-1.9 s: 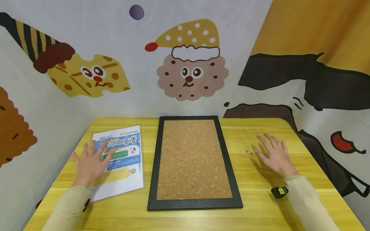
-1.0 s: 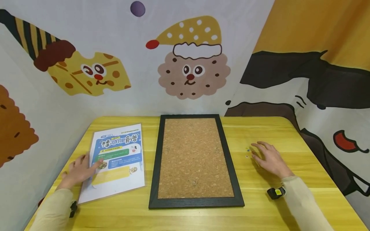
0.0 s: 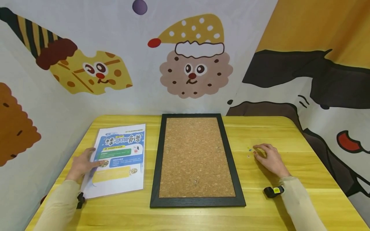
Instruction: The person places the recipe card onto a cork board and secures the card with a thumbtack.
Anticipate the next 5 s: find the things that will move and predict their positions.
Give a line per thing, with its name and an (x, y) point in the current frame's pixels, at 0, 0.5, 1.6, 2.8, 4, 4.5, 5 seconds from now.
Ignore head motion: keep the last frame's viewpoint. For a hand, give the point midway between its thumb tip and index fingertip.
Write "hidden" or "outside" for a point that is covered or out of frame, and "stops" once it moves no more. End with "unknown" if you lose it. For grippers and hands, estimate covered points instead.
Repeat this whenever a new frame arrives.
laminated recipe card: (118, 159) (117, 158) (119, 142) (129, 131) (151, 132) (163, 137) (174, 138)
red thumbtack: (255, 152) (255, 152) (255, 153) (253, 148) (252, 129) (250, 124) (244, 119)
left hand: (97, 156) (95, 153) (94, 130) (102, 117) (126, 120) (139, 125) (151, 125)
right hand: (256, 151) (257, 152) (257, 153) (254, 147) (252, 129) (251, 124) (245, 118)

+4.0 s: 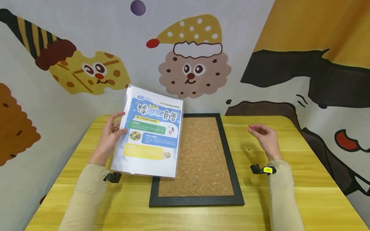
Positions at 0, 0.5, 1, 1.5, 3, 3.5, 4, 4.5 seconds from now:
laminated recipe card: (150, 132) (162, 137) (173, 137) (187, 139) (194, 148) (194, 151) stops
red thumbtack: (250, 128) (248, 124) (242, 118) (232, 115) (205, 115) (200, 120) (198, 122) (196, 123)
left hand: (126, 119) (138, 125) (150, 125) (165, 128) (172, 141) (172, 146) stops
right hand: (251, 129) (249, 124) (243, 118) (232, 114) (205, 115) (200, 120) (198, 123) (196, 123)

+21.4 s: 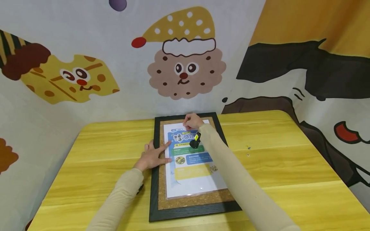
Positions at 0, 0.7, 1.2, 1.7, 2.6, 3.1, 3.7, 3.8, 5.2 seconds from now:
right hand: (185, 125) (185, 125) (190, 128) (196, 132) (212, 143) (230, 140) (249, 144) (250, 144) (254, 146)

